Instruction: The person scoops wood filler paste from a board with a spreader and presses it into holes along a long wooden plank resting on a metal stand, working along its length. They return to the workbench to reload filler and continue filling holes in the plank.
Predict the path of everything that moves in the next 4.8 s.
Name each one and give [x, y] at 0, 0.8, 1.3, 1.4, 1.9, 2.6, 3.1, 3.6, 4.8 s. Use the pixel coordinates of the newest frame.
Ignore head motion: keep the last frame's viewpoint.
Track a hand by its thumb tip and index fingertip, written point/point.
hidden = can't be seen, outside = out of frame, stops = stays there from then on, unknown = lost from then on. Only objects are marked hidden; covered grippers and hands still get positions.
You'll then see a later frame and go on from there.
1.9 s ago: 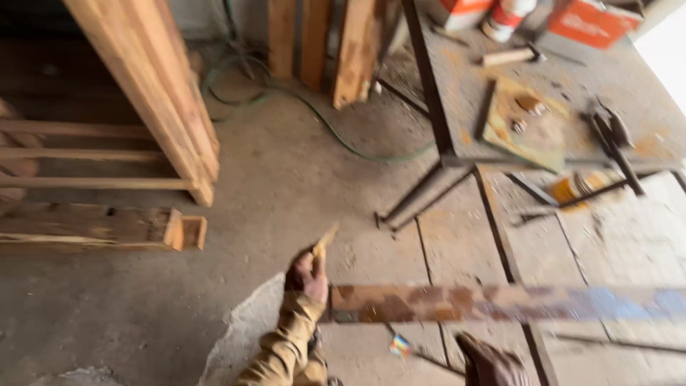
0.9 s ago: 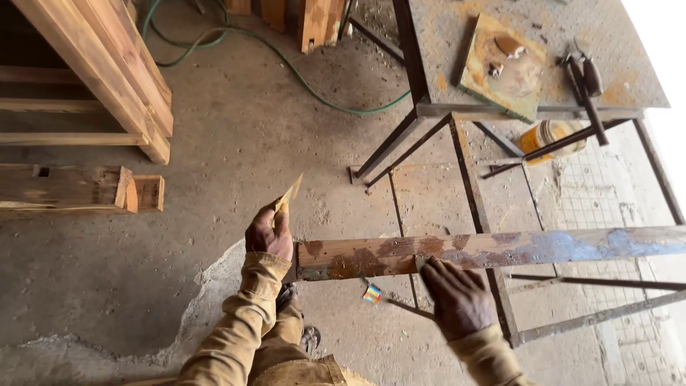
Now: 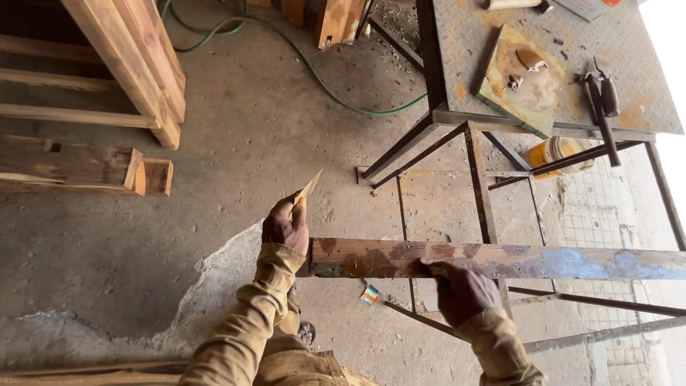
dark rectangular metal spreader: [429, 266] [408, 276] [404, 273] [406, 272] [401, 262] [399, 254] [452, 269] [406, 265] [409, 276]
right hand: [444, 272]/[428, 269] [417, 278]/[404, 269] [410, 276]/[395, 266] [413, 278]/[399, 269] [409, 278]/[400, 259] [407, 250]/[396, 257] [454, 287]/[452, 267] [411, 276]/[408, 257] [409, 299]/[410, 275]

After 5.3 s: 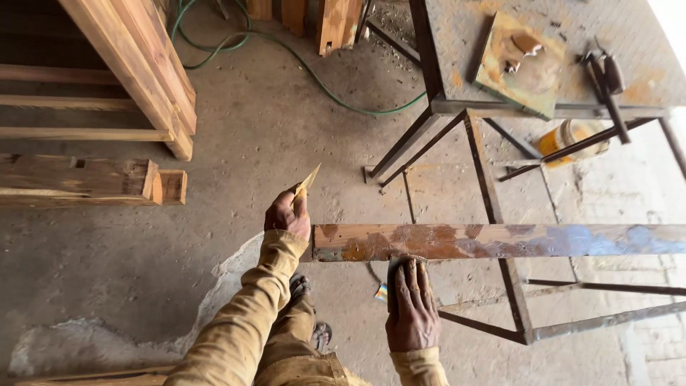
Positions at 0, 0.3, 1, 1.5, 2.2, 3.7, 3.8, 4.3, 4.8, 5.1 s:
long wooden plank: [497, 241] [505, 242] [496, 245] [488, 245] [487, 245] [460, 231] [457, 231] [447, 234] [441, 232] [445, 237]
dark rectangular metal spreader: [401, 265] [439, 276] [407, 277] [403, 262] [421, 264] [370, 234] [372, 237] [343, 240] [325, 247] [335, 251]
right hand: [398, 289]/[402, 264] [432, 283]/[425, 265] [419, 276]/[404, 265] [409, 280]/[402, 264] [429, 271]/[420, 256] [382, 243]/[367, 232] [382, 246]/[368, 237] [356, 251]/[341, 238] [334, 258]/[325, 245] [349, 251]/[333, 241]

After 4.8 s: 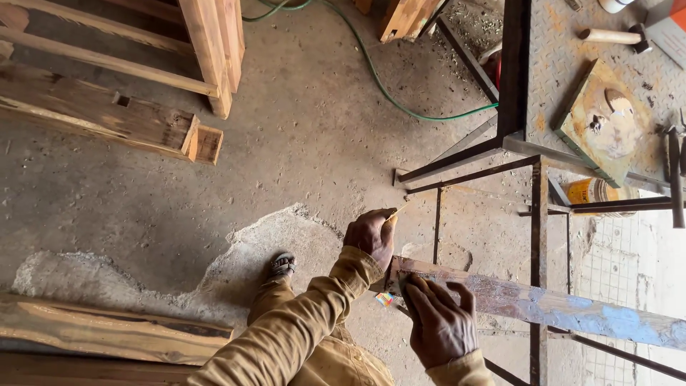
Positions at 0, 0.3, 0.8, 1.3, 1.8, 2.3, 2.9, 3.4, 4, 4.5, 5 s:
long wooden plank: [536, 305] [539, 310] [539, 306] [538, 310] [538, 310] [541, 307] [539, 300] [539, 299] [550, 306] [558, 315] [587, 327]
filler-stained yellowish spreader: [394, 213] [393, 216] [396, 214] [397, 218] [401, 219] [398, 221] [402, 223] [408, 225] [408, 222] [417, 218] [442, 235]
dark rectangular metal spreader: [405, 283] [413, 289] [406, 283] [397, 285] [422, 276] [425, 290] [411, 296] [418, 284] [461, 342] [418, 375] [415, 364]
left hand: [392, 217]/[392, 216] [391, 217]/[391, 217] [393, 217]/[393, 217] [394, 219]/[395, 216] [397, 222]/[397, 221] [397, 223]/[394, 233] [401, 225]/[403, 222] [407, 226]/[408, 221] [409, 226]/[409, 224] [410, 227]/[402, 224] [430, 242]/[432, 228]
right hand: [412, 298]/[406, 282] [430, 295]/[412, 278] [416, 290]/[405, 278] [407, 302]/[398, 282] [424, 286]/[413, 273] [428, 304]/[415, 289] [423, 303]/[413, 290] [429, 298]/[420, 282] [461, 355]/[469, 340] [423, 384]/[423, 371] [416, 373]/[417, 362]

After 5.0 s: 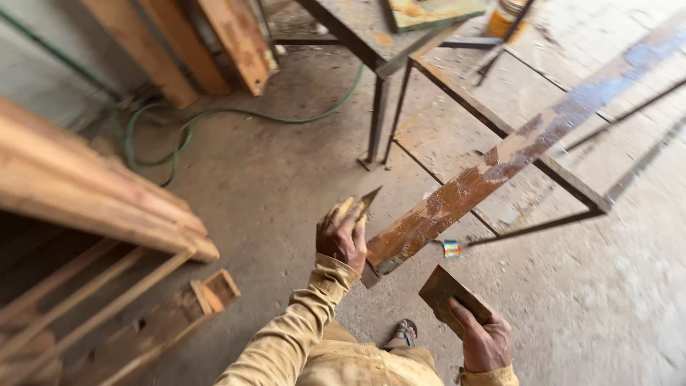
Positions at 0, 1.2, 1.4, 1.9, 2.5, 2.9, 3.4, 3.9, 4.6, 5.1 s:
long wooden plank: [517, 152] [472, 186] [474, 186] [470, 186] [470, 185] [475, 172] [473, 163] [463, 153] [463, 145] [470, 145]
filler-stained yellowish spreader: [366, 203] [385, 219] [386, 219] [385, 218] [383, 215] [383, 212] [380, 207] stops
dark rectangular metal spreader: [452, 300] [384, 308] [384, 311] [377, 301] [385, 283] [406, 308] [402, 288] [374, 265] [388, 271] [370, 276]
left hand: [360, 217]/[356, 205] [368, 230]/[376, 218] [367, 231]/[376, 218] [369, 231]/[377, 219] [367, 228]/[375, 215] [364, 224]/[372, 213] stops
right hand: [456, 308]/[455, 296] [377, 316]/[377, 313] [377, 315]/[375, 313] [367, 306]/[379, 294] [382, 304]/[389, 283] [401, 319]/[402, 306] [401, 299]/[408, 280] [372, 286]/[377, 260] [391, 287]/[391, 266] [383, 296]/[375, 268]

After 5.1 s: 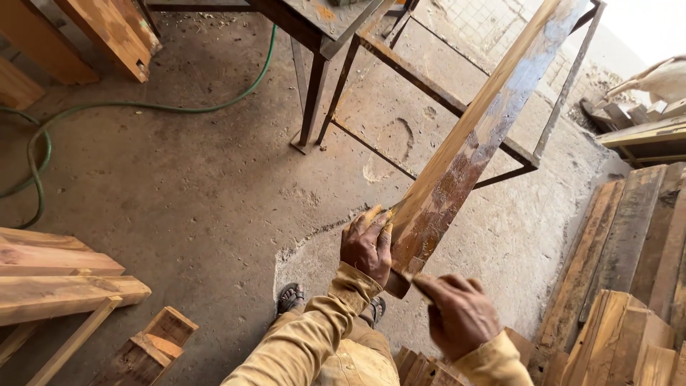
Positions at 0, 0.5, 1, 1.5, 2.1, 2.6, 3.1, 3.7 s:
long wooden plank: [485, 129] [481, 135] [482, 163] [480, 169] [479, 176] [478, 173] [477, 174] [483, 160]
filler-stained yellowish spreader: [394, 208] [394, 211] [401, 214] [404, 212] [407, 214] [401, 213] stops
dark rectangular metal spreader: [414, 281] [421, 283] [435, 296] [425, 300] [409, 308] [413, 289] [415, 311] [407, 321]
right hand: [435, 297]/[417, 271] [438, 293]/[420, 273] [433, 306]/[439, 291] [419, 309]/[427, 294] [403, 310]/[411, 291] [416, 310]/[414, 292] [409, 313]/[417, 293] [407, 333]/[407, 310]

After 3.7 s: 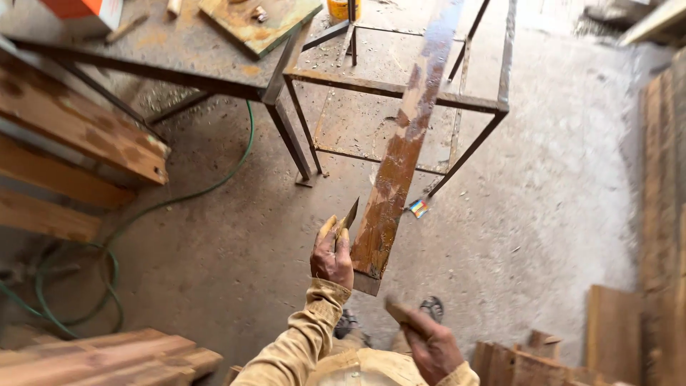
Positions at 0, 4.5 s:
long wooden plank: [407, 137] [340, 107]
filler-stained yellowish spreader: [349, 217] [216, 244]
dark rectangular metal spreader: [401, 313] [376, 84]
left hand: [342, 232]/[339, 220] [208, 243]/[211, 241]
right hand: [405, 324]/[398, 303] [374, 99]/[373, 84]

